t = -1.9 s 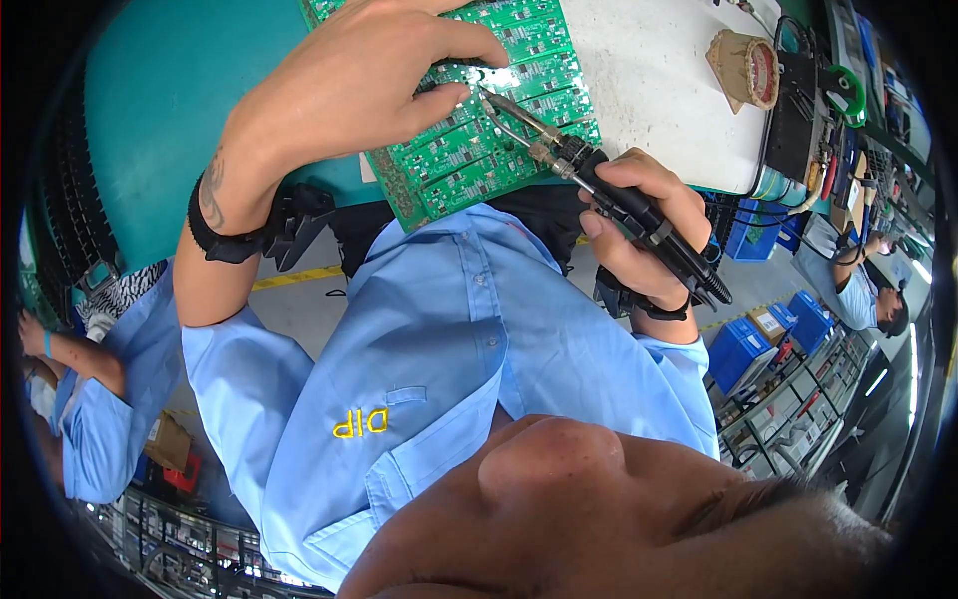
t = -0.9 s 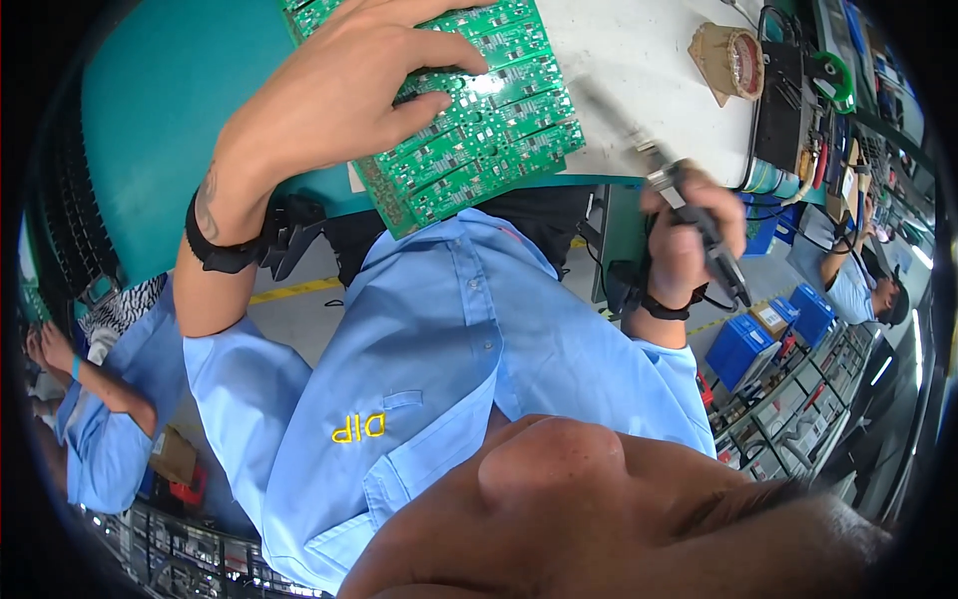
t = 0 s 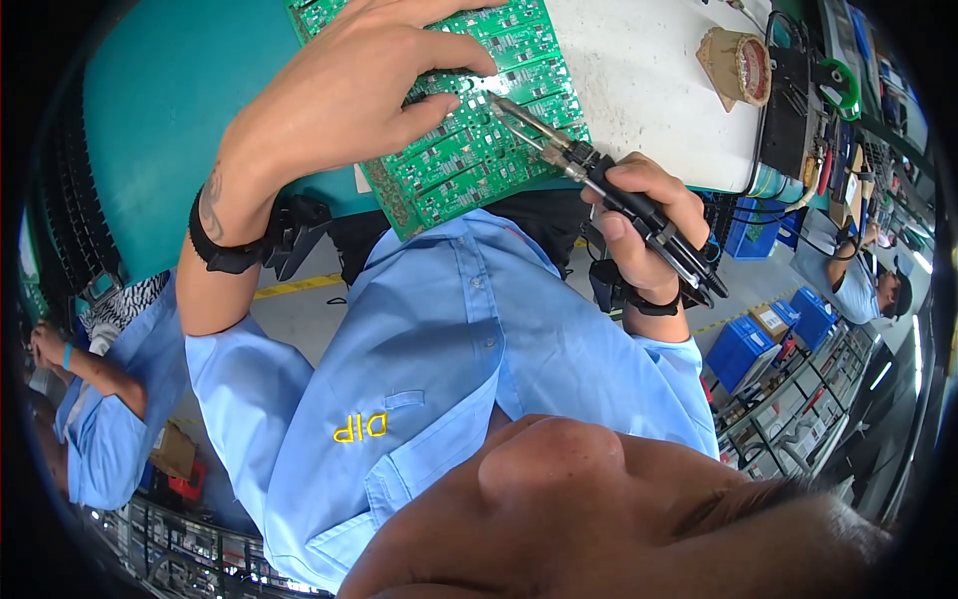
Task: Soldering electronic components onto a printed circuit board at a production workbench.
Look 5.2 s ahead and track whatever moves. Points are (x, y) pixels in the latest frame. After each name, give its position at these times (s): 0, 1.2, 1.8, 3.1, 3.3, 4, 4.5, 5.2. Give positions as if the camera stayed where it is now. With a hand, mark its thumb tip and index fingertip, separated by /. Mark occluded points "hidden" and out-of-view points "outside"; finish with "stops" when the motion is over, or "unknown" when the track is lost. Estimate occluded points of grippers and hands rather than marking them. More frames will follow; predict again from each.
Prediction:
black soldering iron with solder feed tube: (611, 183) (599, 152) (676, 145) (673, 134) (676, 139) (678, 141) (674, 141) (639, 157)
left hand: (472, 107)/(513, 72) outside unknown
right hand: (593, 220)/(604, 166) (545, 171)/(601, 140) (607, 145)/(683, 127) (608, 144)/(682, 127) (610, 142)/(684, 125) (614, 140)/(688, 126) (612, 138)/(686, 124) (573, 171)/(643, 142)

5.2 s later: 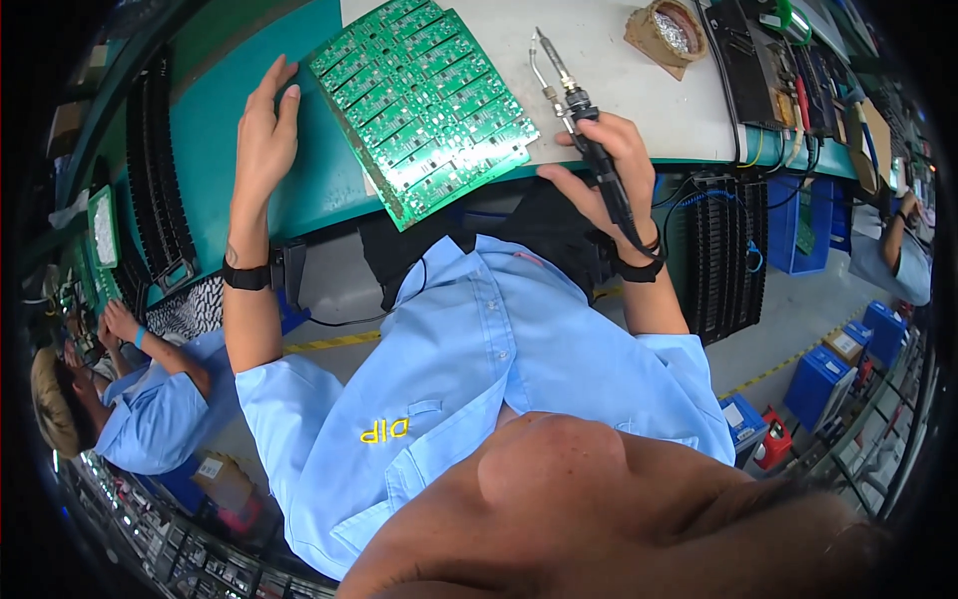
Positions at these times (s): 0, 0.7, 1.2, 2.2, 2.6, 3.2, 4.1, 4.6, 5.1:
black soldering iron with solder feed tube: (591, 138) (569, 139) (569, 137) (592, 149) (589, 149) (571, 153) (558, 155) stops
green circuit board panels: (421, 102) (421, 102) (420, 106) (443, 97) (442, 93) (450, 108) stops
left hand: (292, 88)/(282, 58) (297, 86)/(289, 53) (294, 86)/(295, 56) (323, 72)/(327, 30) (324, 65)/(334, 22) (444, 105)/(470, 70) (448, 107)/(476, 84) unknown
right hand: (545, 168)/(581, 120) (521, 169)/(556, 121) (522, 166)/(556, 121) (537, 174)/(580, 131) (535, 175)/(578, 131) (553, 193)/(570, 142) (544, 188)/(545, 142) stops

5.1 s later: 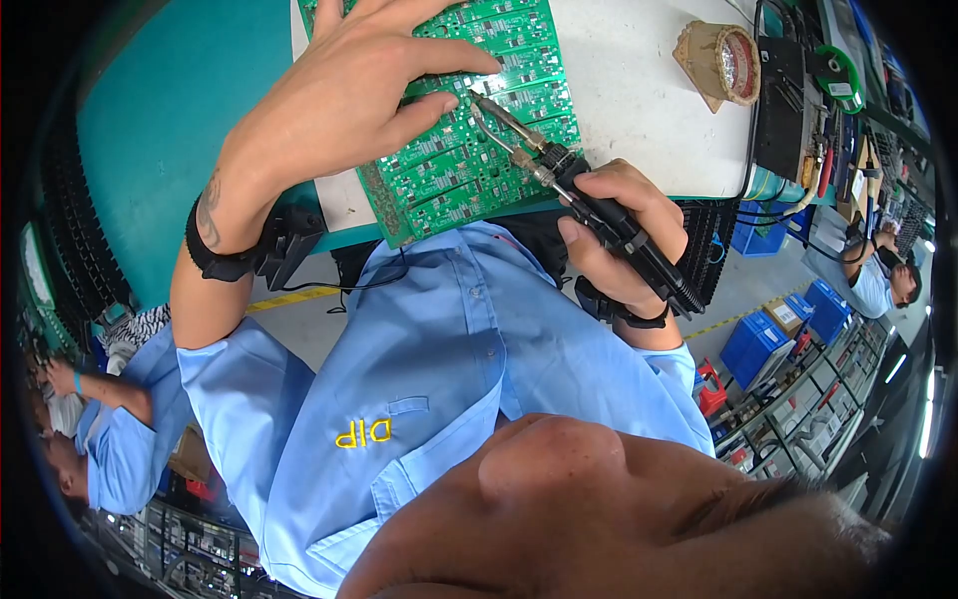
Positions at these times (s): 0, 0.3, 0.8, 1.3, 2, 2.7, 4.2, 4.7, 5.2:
black soldering iron with solder feed tube: (587, 192) (594, 196) (591, 183) (603, 191) (740, 197) (593, 186) (758, 123) (699, 200) (608, 202)
right hand: (564, 223)/(579, 176) (570, 227)/(586, 179) (573, 218)/(584, 166) (583, 226)/(597, 174) (718, 195)/(751, 170) (569, 212)/(584, 167) (704, 94)/(764, 83) (675, 218)/(719, 179) (581, 233)/(600, 189)

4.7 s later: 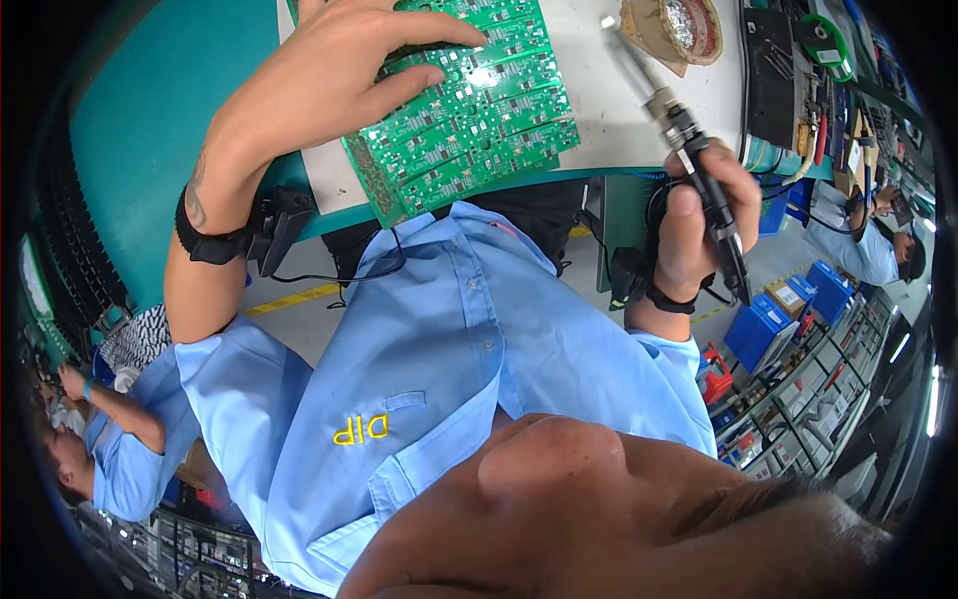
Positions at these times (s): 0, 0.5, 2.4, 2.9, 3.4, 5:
black soldering iron with solder feed tube: (698, 168) (605, 171) (577, 149) (579, 152) stops
left hand: (448, 82)/(491, 47) (423, 67)/(460, 36) unknown
right hand: (674, 186)/(716, 147) (579, 204)/(596, 155) (559, 181)/(565, 126) (557, 186)/(564, 130) (562, 189)/(570, 134) (566, 175)/(577, 125)

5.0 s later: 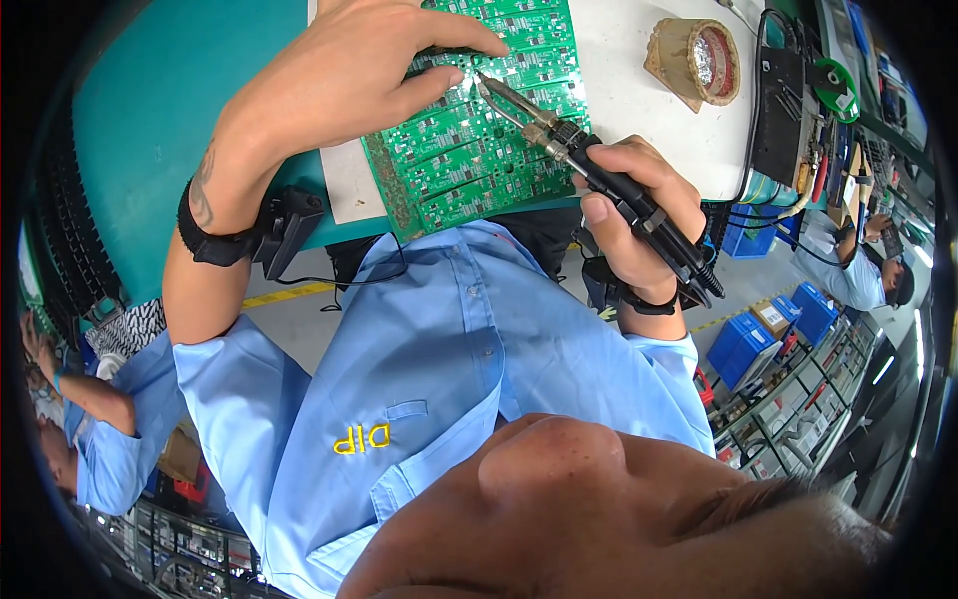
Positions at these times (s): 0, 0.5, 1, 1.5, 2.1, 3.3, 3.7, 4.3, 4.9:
black soldering iron with solder feed tube: (602, 174) (712, 174) (627, 172) (596, 159) (593, 156) (596, 162) (597, 161) (718, 190) (610, 158)
right hand: (580, 195)/(594, 147) (695, 187)/(729, 166) (601, 201)/(628, 155) (572, 184)/(590, 135) (570, 184)/(588, 131) (570, 191)/(588, 138) (572, 190)/(591, 136) (666, 196)/(712, 170) (583, 181)/(602, 133)

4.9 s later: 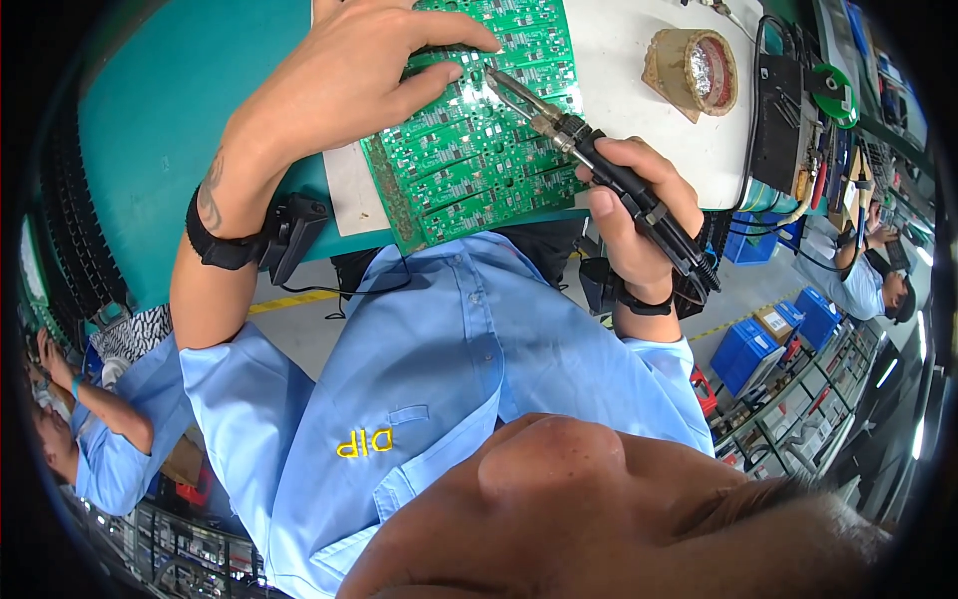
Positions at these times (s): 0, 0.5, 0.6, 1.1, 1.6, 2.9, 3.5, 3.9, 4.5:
black soldering iron with solder feed tube: (606, 168) (606, 168) (611, 168) (724, 190) (595, 157) (586, 151) (591, 157) (645, 180) (635, 180)
right hand: (580, 190)/(598, 142) (584, 194)/(600, 145) (589, 196)/(604, 148) (698, 201)/(733, 175) (570, 189)/(589, 135) (563, 184)/(576, 129) (567, 192)/(581, 135) (604, 210)/(635, 156) (617, 210)/(640, 159)

